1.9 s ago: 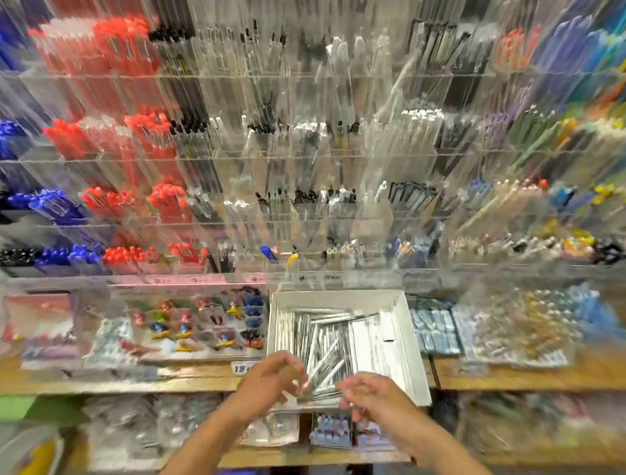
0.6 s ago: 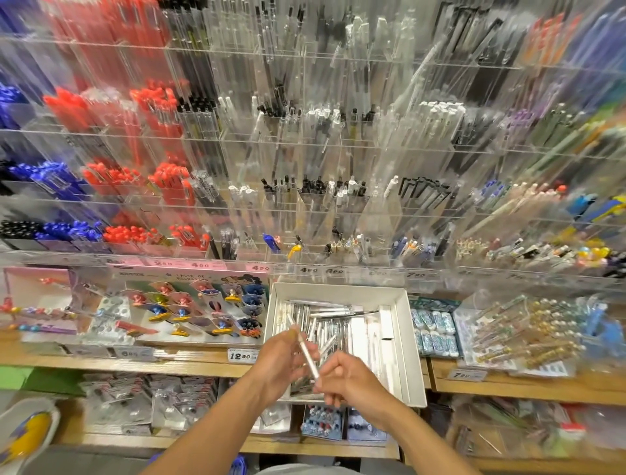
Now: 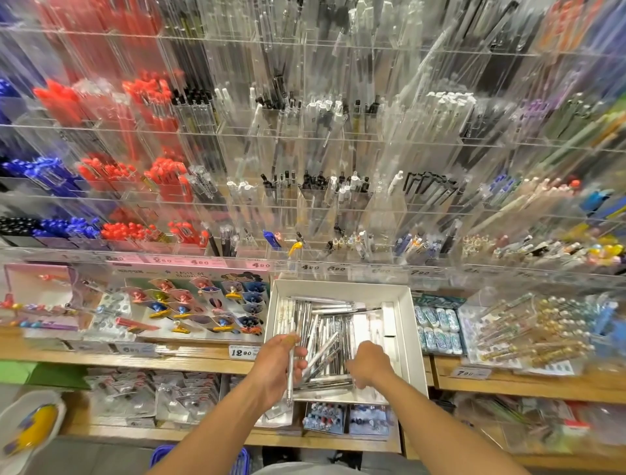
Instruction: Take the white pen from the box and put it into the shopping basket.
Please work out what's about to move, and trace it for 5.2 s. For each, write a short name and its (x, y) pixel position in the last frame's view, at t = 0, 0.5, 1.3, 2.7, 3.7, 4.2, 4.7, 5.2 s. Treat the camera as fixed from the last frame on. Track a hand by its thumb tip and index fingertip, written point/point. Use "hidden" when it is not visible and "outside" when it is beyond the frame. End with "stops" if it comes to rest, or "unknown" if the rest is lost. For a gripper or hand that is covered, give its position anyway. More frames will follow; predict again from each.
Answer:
bunch of white pens: (291, 366) (298, 362) (285, 364) (288, 367) (279, 372) (277, 372) (283, 361) (276, 357)
white pen: (328, 380) (306, 358) hidden hidden hidden hidden hidden hidden
white pen: hidden hidden hidden hidden (318, 347) (312, 344) (289, 351) hidden
left hand: (294, 337)/(302, 340) (305, 330)/(307, 339) (285, 336)/(292, 333) (292, 343)/(294, 341) (299, 344)/(295, 347) (295, 349)/(295, 350) (315, 327)/(286, 327) (290, 327)/(294, 332)
right hand: (353, 367)/(356, 370) (303, 371)/(307, 368) (353, 383)/(352, 382) (333, 348)/(333, 350) (330, 340)/(327, 323) (327, 335)/(327, 331) (302, 313)/(299, 309) (326, 328)/(317, 331)

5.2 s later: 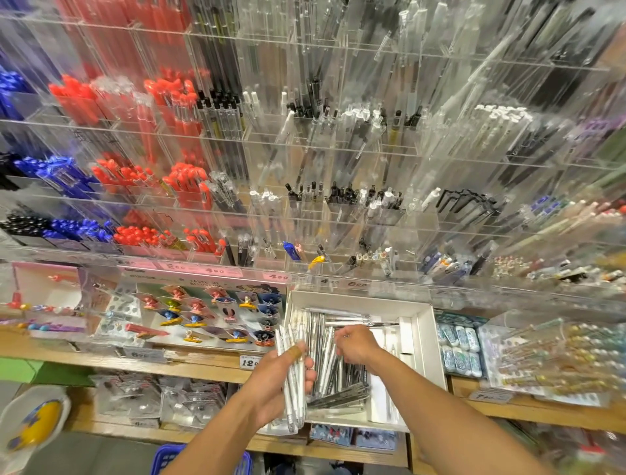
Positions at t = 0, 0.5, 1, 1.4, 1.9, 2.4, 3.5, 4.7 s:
bunch of white pens: (292, 377) (287, 379) (290, 385) (276, 389) (279, 392) (292, 395) (275, 410) (266, 412)
white pen: (330, 364) (325, 364) (299, 375) hidden hidden hidden hidden hidden
white pen: hidden hidden hidden (334, 363) (329, 370) (314, 376) hidden hidden
left hand: (308, 346)/(311, 350) (304, 351)/(303, 351) (320, 368)/(317, 356) (298, 365)/(295, 366) (302, 375)/(298, 372) (328, 380)/(319, 368) (296, 391)/(301, 379) (288, 402)/(290, 394)
right hand: (341, 343)/(333, 346) (324, 338)/(333, 348) (302, 345)/(305, 343) (345, 338)/(343, 330) (328, 345)/(334, 349) (314, 335)/(316, 333) (336, 345)/(339, 341) (307, 352)/(306, 360)

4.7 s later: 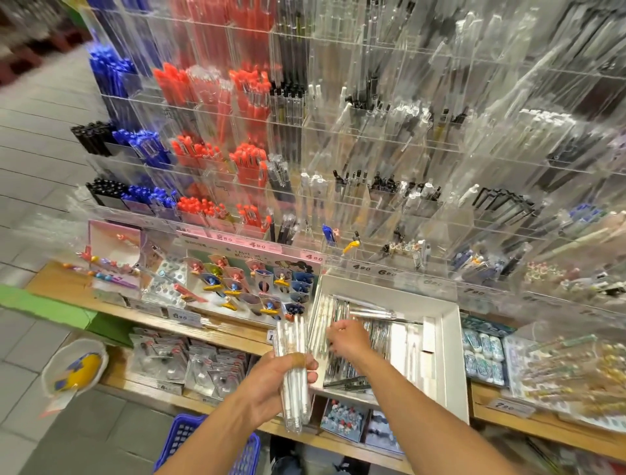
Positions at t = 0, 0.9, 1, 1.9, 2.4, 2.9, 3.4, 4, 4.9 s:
bunch of white pens: (293, 372) (288, 373) (296, 374) (281, 376) (287, 371) (312, 369) (302, 360) (281, 369) (266, 387)
white pen: hidden hidden hidden hidden (326, 336) (321, 364) hidden hidden hidden
left hand: (315, 365)/(315, 361) (311, 365)/(312, 359) (320, 362)/(323, 357) (309, 372)/(307, 361) (309, 356)/(310, 354) (338, 350)/(335, 353) (321, 347)/(321, 345) (304, 351)/(303, 353) (284, 378)/(291, 375)
right hand: (331, 333)/(329, 341) (324, 339)/(325, 338) (313, 347)/(316, 344) (333, 341)/(328, 344) (327, 350)/(328, 357) (320, 367)/(327, 361) (342, 331)/(342, 329) (330, 321)/(334, 322) (349, 335)/(344, 342)

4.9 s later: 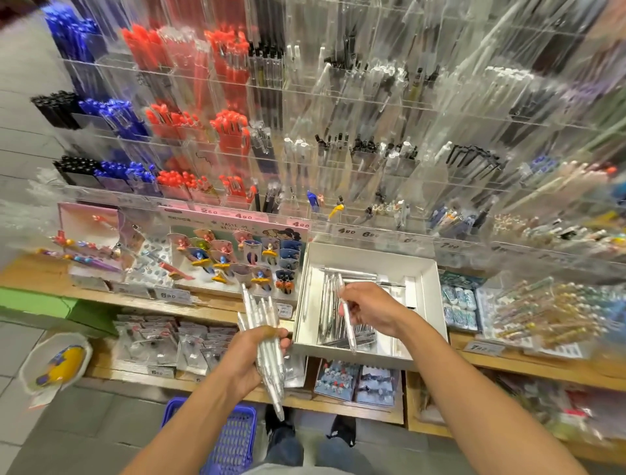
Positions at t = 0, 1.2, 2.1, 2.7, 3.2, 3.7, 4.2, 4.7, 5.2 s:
bunch of white pens: (265, 348) outside outside outside outside outside outside outside hidden
white pen: (348, 321) outside outside outside outside outside outside hidden hidden
left hand: (282, 337)/(287, 335) outside outside outside outside outside outside outside (176, 396)/(191, 385)
right hand: (339, 294)/(336, 300) outside outside outside outside outside outside outside (312, 339)/(295, 348)

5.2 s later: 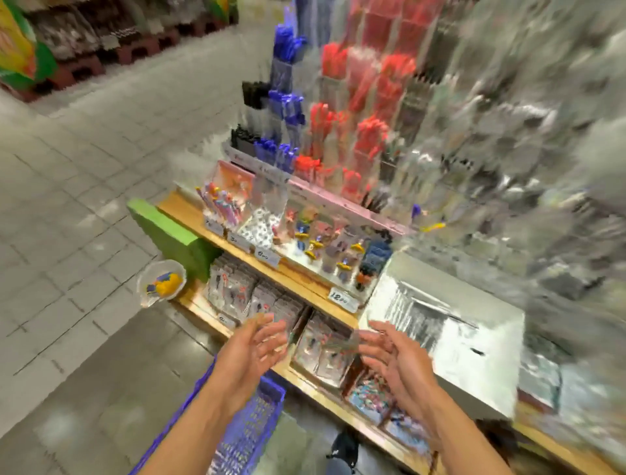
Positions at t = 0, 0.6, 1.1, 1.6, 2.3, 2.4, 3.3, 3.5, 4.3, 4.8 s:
small bunch of white pens: hidden (447, 302) (434, 300) (435, 308) (390, 309) (388, 308) (387, 307) (394, 313) (392, 318) (379, 321)
white pen: hidden hidden hidden (433, 282) (424, 290) (421, 291) (431, 295) (431, 299) hidden hidden
white pen: hidden hidden hidden hidden hidden hidden hidden hidden (432, 292) (418, 298)
left hand: (267, 318)/(276, 318) (383, 288)/(391, 294) (397, 284)/(404, 292) (405, 293)/(413, 298) (392, 293)/(402, 298) (389, 292)/(399, 296) (390, 290)/(399, 296) (398, 293)/(406, 299) (401, 296)/(407, 303) (386, 307)/(393, 312)
right hand: (384, 325)/(365, 327) (452, 341)/(448, 336) (456, 321)/(447, 308) (453, 332)/(448, 342) (444, 305)/(439, 294) (447, 311)/(438, 300) (455, 323)/(451, 321) (446, 333)/(441, 324) (444, 316)/(440, 314) (440, 318)/(434, 307)

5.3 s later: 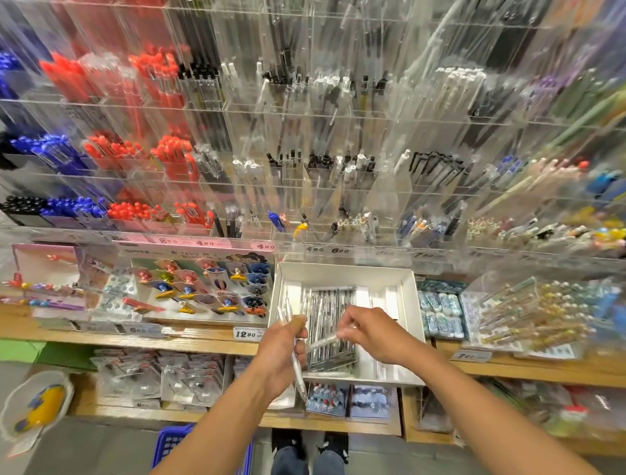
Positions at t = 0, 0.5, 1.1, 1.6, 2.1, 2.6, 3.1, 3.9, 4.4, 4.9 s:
small bunch of white pens: (293, 355) (306, 363) (295, 354) (290, 353) (300, 351) (306, 344) (304, 358) (287, 348) (287, 352) (284, 359)
white pen: (328, 340) (328, 357) hidden hidden hidden hidden hidden hidden hidden hidden
white pen: hidden hidden hidden hidden (375, 352) (347, 337) hidden hidden hidden hidden
white pen: hidden hidden hidden hidden hidden hidden (384, 353) (380, 354) (374, 335) (326, 303)
left hand: (305, 319)/(307, 323) (350, 331)/(341, 336) (309, 315)/(314, 330) (298, 316)/(305, 328) (311, 313)/(316, 325) (324, 314)/(324, 318) (325, 321)/(318, 326) (304, 321)/(301, 326) (306, 324)/(302, 328) (301, 326)/(297, 330)
right hand: (337, 333)/(340, 334) (342, 312)/(340, 316) (386, 328)/(377, 316) (387, 327)/(378, 316) (367, 331)/(366, 327) (341, 295)/(344, 293) (343, 287)/(340, 286) (385, 329)/(381, 318) (369, 307)/(372, 306) (354, 281)/(354, 281)

